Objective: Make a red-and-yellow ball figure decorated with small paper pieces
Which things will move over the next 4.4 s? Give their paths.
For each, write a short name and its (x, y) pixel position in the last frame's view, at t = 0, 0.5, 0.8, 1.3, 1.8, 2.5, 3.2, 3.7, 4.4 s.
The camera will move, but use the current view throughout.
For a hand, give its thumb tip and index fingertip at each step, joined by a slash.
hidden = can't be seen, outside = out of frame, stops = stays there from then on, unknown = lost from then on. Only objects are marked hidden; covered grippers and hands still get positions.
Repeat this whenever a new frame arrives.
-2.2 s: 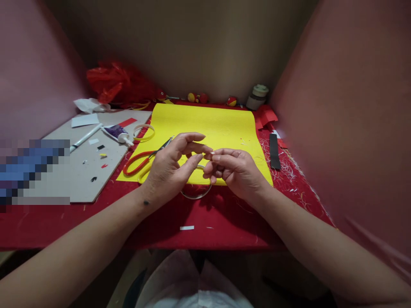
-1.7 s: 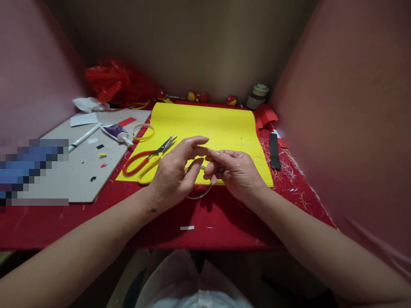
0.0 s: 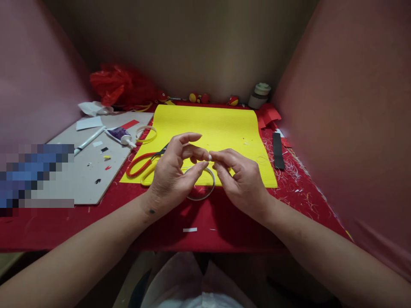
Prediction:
left hand: (207, 164)/(200, 140) (207, 165)/(203, 142) stops
right hand: (219, 163)/(207, 159) (216, 160)/(212, 168) stops

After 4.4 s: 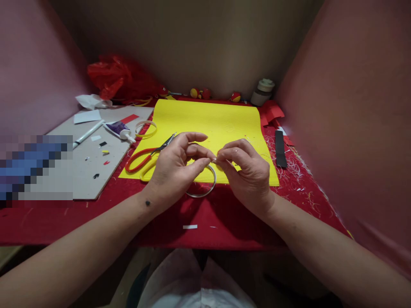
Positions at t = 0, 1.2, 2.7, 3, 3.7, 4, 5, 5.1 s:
small black paper piece: (96, 176) hidden hidden hidden (86, 194) (137, 201) (175, 202) (175, 202)
left hand: (213, 158)/(207, 140) (51, 165)/(25, 146) (49, 198)/(36, 184) (50, 198)/(37, 186) (59, 209)/(64, 187) (128, 213)/(132, 188) (172, 204)/(173, 185) (173, 203)/(173, 185)
right hand: (218, 157)/(217, 166) (115, 277)/(121, 279) (91, 201)/(105, 198) (86, 203)/(102, 205) (89, 191)/(91, 198) (146, 198)/(151, 201) (182, 197)/(183, 204) (182, 197)/(183, 204)

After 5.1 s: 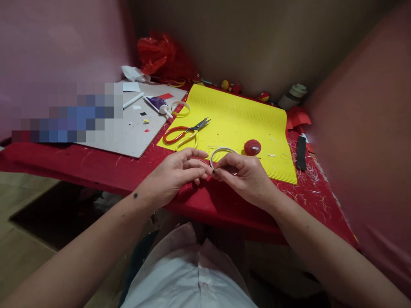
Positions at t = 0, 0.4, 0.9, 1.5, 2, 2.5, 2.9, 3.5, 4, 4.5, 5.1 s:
small black paper piece: (213, 171) (213, 172) (213, 172) hidden hidden hidden (214, 171) (217, 174) (216, 173) (215, 173) (221, 174)
left hand: (210, 172)/(208, 159) (210, 172)/(207, 160) (211, 173)/(208, 159) (212, 170)/(207, 156) (211, 169)/(208, 154) (210, 169)/(209, 152) (211, 169)/(209, 152) (216, 168)/(212, 152) (210, 172)/(213, 152) (209, 172)/(212, 151) (219, 169)/(211, 152)
right hand: (216, 170)/(216, 175) (218, 169)/(217, 176) (218, 169)/(216, 170) (216, 173)/(214, 178) (219, 176)/(214, 177) (219, 171)/(214, 176) (221, 174)/(216, 177) (224, 173)/(220, 181) (223, 171)/(221, 175) (222, 174)/(218, 179) (228, 174)/(225, 179)

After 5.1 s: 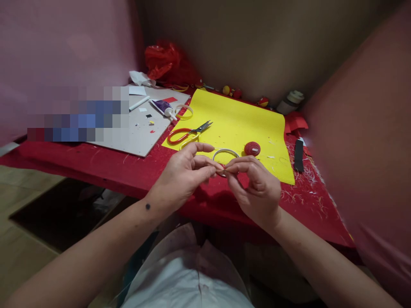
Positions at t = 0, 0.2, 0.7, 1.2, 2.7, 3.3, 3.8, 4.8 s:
small black paper piece: (223, 171) (224, 171) (224, 175) (223, 174) (220, 173) (226, 180) stops
left hand: (222, 167)/(214, 151) (222, 166)/(213, 150) (215, 170)/(215, 161) (226, 177)/(219, 180) (224, 175)/(218, 171) (227, 177)/(222, 184) (229, 176)/(225, 179) (229, 175)/(219, 183)
right hand: (230, 171)/(227, 176) (228, 171)/(228, 175) (228, 175)/(229, 177) (224, 172)/(232, 174) (222, 173)/(227, 176) (227, 182)/(228, 181) (225, 179)/(227, 181) (224, 181)/(226, 184)

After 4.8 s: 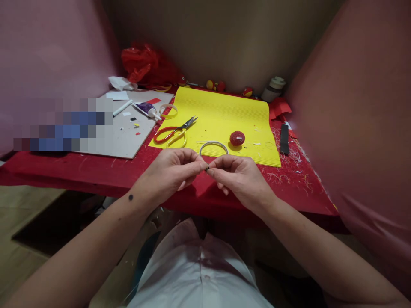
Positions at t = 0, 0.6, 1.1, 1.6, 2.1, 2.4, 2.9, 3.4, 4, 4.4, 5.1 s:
red-and-yellow ball: (237, 139) (237, 139) (237, 139) (237, 139) (237, 139) (237, 136) (252, 111) (255, 107) (252, 114) (250, 112) (252, 110)
small black paper piece: (207, 169) (210, 167) (211, 167) (210, 168) (206, 160) (204, 160) (221, 119) (232, 100) (238, 110) stops
left hand: (209, 164)/(202, 172) (210, 160)/(203, 171) (212, 164)/(207, 172) (212, 165)/(206, 171) (209, 159)/(201, 164) (207, 158)/(200, 163) (220, 119)/(215, 127) (233, 100)/(228, 105) (238, 110)/(234, 116) (240, 110)/(235, 116) (241, 112)/(238, 118)
right hand: (205, 170)/(208, 172) (208, 167)/(212, 173) (209, 167)/(213, 173) (218, 161)/(217, 164) (246, 147)/(241, 125) (237, 143)/(232, 128) (260, 113)/(248, 110) (262, 117)/(246, 105) (261, 115)/(243, 112) (259, 108)/(242, 114) (252, 115)/(244, 111)

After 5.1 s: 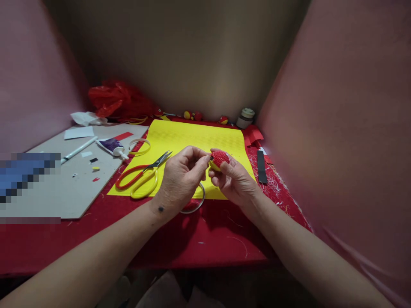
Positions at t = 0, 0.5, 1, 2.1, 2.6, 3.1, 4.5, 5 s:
red-and-yellow ball: (219, 160) (221, 161) (222, 161) (224, 163) (225, 163) (226, 163) (225, 163) (227, 155)
left hand: (211, 157)/(208, 164) (213, 158)/(209, 164) (213, 158)/(210, 164) (214, 161)/(210, 165) (215, 164)/(210, 164) (211, 166)/(210, 169) (210, 168)/(210, 166) (206, 162)/(198, 149)
right hand: (221, 163)/(216, 152) (221, 163)/(216, 153) (221, 163)/(216, 153) (220, 164)/(216, 154) (218, 165)/(216, 154) (216, 167)/(216, 155) (210, 173)/(215, 155) (214, 169)/(220, 150)

